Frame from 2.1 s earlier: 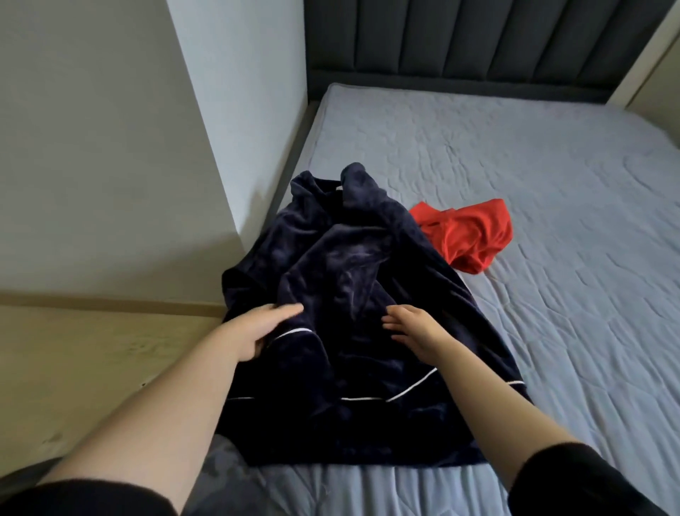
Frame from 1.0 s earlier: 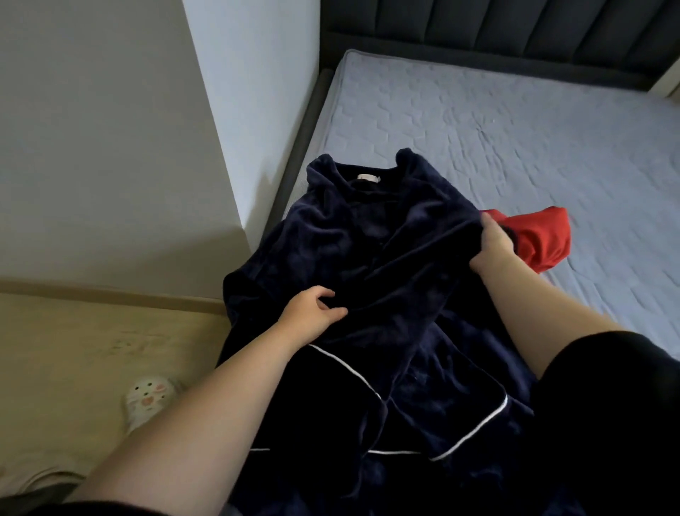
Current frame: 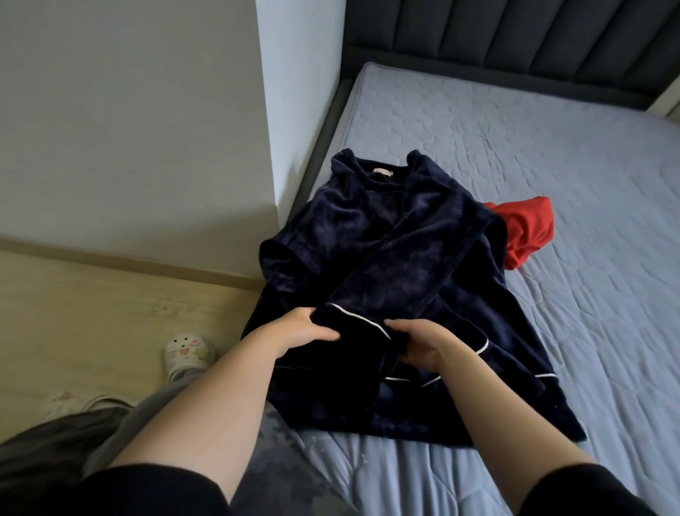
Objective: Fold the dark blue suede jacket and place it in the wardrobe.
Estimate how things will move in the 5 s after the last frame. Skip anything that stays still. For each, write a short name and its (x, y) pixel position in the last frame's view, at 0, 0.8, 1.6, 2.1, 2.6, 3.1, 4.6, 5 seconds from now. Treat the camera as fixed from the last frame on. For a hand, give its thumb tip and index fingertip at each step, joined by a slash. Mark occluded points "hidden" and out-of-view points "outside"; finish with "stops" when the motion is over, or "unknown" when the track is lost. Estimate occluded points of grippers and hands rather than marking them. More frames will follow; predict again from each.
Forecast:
dark blue suede jacket: (398, 298) (393, 305) (390, 305) (386, 301) (386, 290) (386, 289) (383, 301) (384, 275)
left hand: (341, 336)/(338, 322) (290, 374)/(323, 304) (314, 312)/(299, 303) (334, 285)/(336, 286) (385, 230)/(375, 242) (376, 237)/(365, 225) (355, 288)/(352, 260) (355, 215)/(349, 197)
right hand: (381, 324)/(372, 324) (369, 335)/(394, 309) (386, 322)/(402, 321) (424, 282)/(420, 286) (439, 223)/(444, 247) (457, 244)/(455, 269) (404, 279)/(413, 259) (415, 205)/(430, 180)

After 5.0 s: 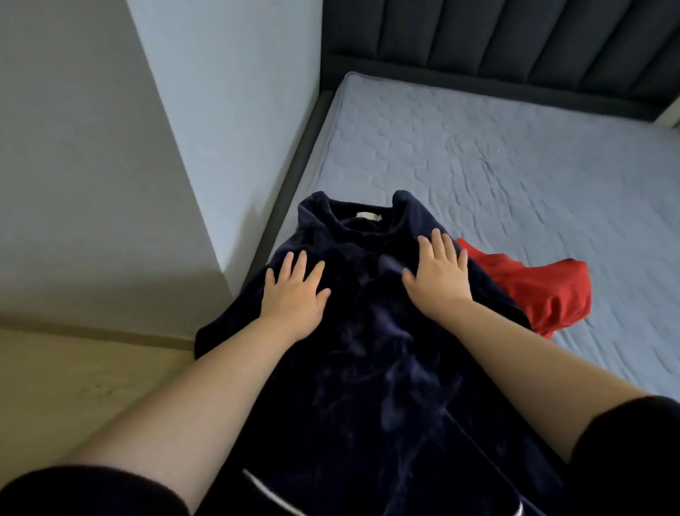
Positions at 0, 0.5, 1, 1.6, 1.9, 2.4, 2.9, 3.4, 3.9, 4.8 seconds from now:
dark blue suede jacket: (367, 367) (364, 323) (370, 332) (398, 414) (389, 418) (381, 418) (382, 405) (375, 386) (395, 394) (406, 423)
left hand: (326, 285)/(320, 257) (325, 222)/(295, 208) (309, 211)/(310, 205) (263, 357)/(277, 349) (293, 306)/(291, 314) (282, 273)/(285, 296) (350, 301)/(353, 263) (334, 317)/(324, 289) (288, 289)/(294, 293) (261, 341)/(294, 338)
right hand: (406, 267)/(425, 234) (420, 251)/(426, 255) (434, 251)/(432, 247) (497, 330)/(491, 328) (468, 323)/(464, 323) (474, 281)/(470, 308) (420, 296)/(427, 260) (426, 325)/(413, 266) (460, 307)/(446, 295) (539, 361)/(528, 344)

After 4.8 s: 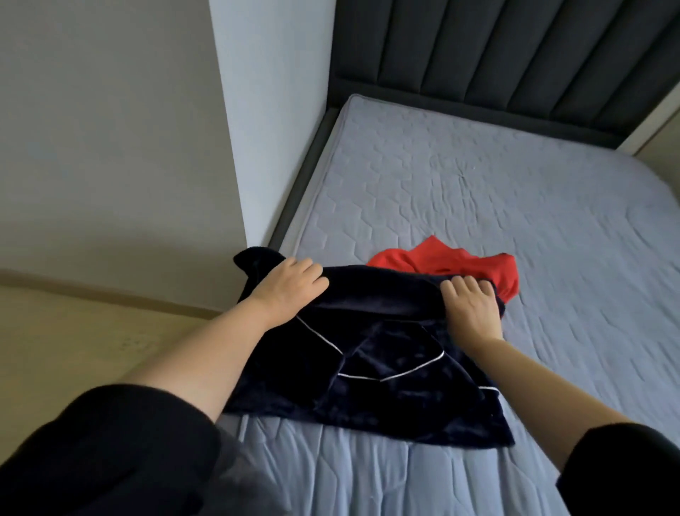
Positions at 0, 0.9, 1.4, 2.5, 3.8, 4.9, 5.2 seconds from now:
dark blue suede jacket: (372, 346) (351, 365) (343, 370) (353, 372) (358, 373) (342, 364) (327, 368)
left hand: (282, 290)/(303, 289) (379, 355)/(379, 317) (361, 371)/(365, 334) (214, 305)/(219, 315) (272, 329)/(238, 305) (238, 309)/(241, 303) (269, 316)/(266, 312)
right hand: (462, 313)/(454, 301) (427, 431)/(423, 414) (442, 355)/(458, 346) (345, 344)/(359, 319) (333, 324)/(348, 305) (307, 316)/(302, 313) (297, 334)/(281, 341)

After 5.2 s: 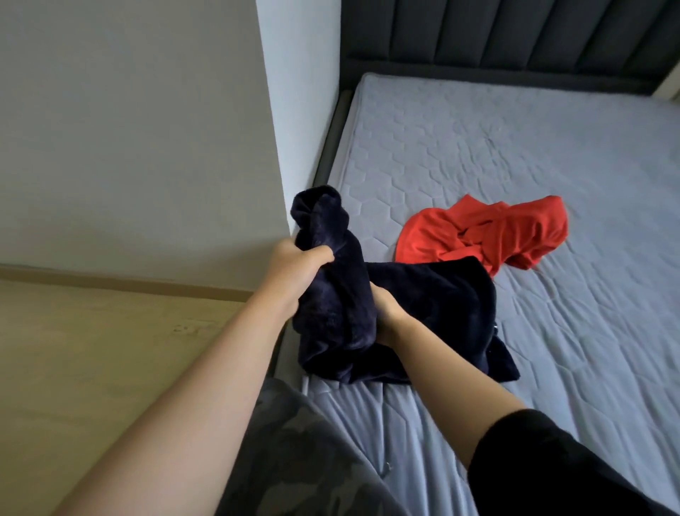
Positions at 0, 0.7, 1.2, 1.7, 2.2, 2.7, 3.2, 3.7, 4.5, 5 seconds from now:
dark blue suede jacket: (388, 309) (436, 307) (439, 323) (429, 327) (423, 329) (420, 327) (416, 316) (283, 243) outside hidden
left hand: (330, 256)/(327, 253) (418, 263)/(434, 246) (445, 306)/(431, 267) (438, 312)/(427, 275) (441, 316)/(433, 283) (435, 313)/(428, 278) (410, 298)/(403, 262) (244, 236)/(212, 198) outside unknown
right hand: (352, 284)/(336, 293) (482, 307)/(477, 299) (492, 259)/(487, 275) (461, 288)/(462, 270) (483, 294)/(487, 314) (474, 290)/(472, 310) (457, 265)/(454, 281) (266, 160)/(289, 188) outside unknown

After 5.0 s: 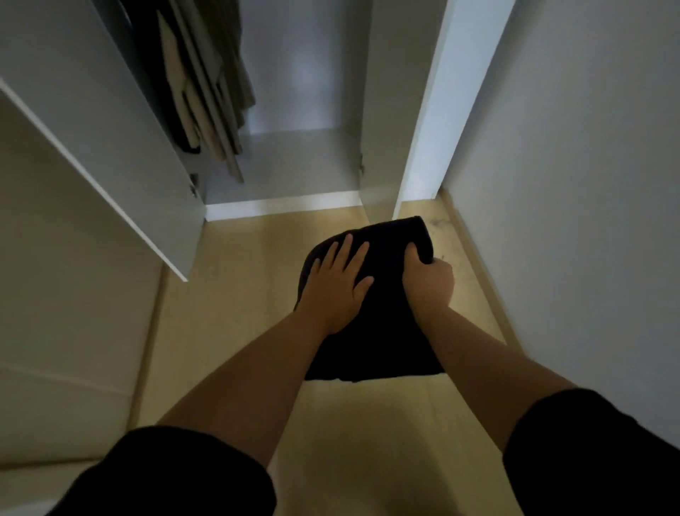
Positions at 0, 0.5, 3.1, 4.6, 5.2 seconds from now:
dark blue suede jacket: (372, 303) outside outside outside outside
left hand: (367, 272)/(361, 238) outside outside outside outside
right hand: (412, 245)/(407, 274) outside outside outside outside

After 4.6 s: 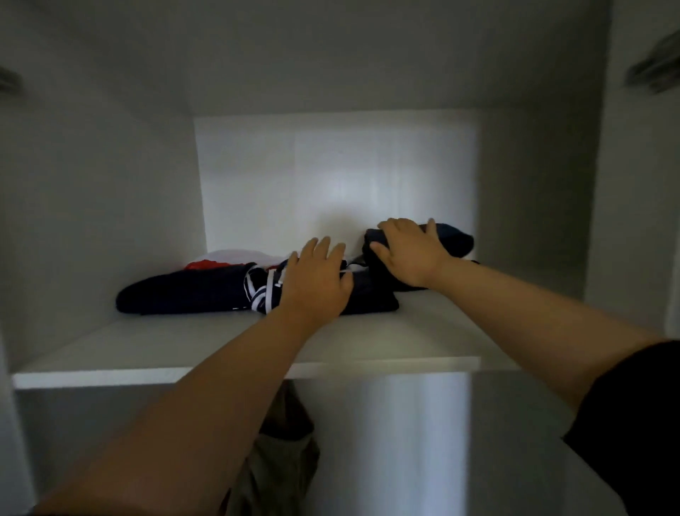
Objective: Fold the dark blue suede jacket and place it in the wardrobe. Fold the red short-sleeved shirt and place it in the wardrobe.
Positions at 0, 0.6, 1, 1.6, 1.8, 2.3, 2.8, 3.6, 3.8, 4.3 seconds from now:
left hand: (345, 267)/(339, 239) outside unknown
right hand: (374, 241)/(380, 228) outside unknown

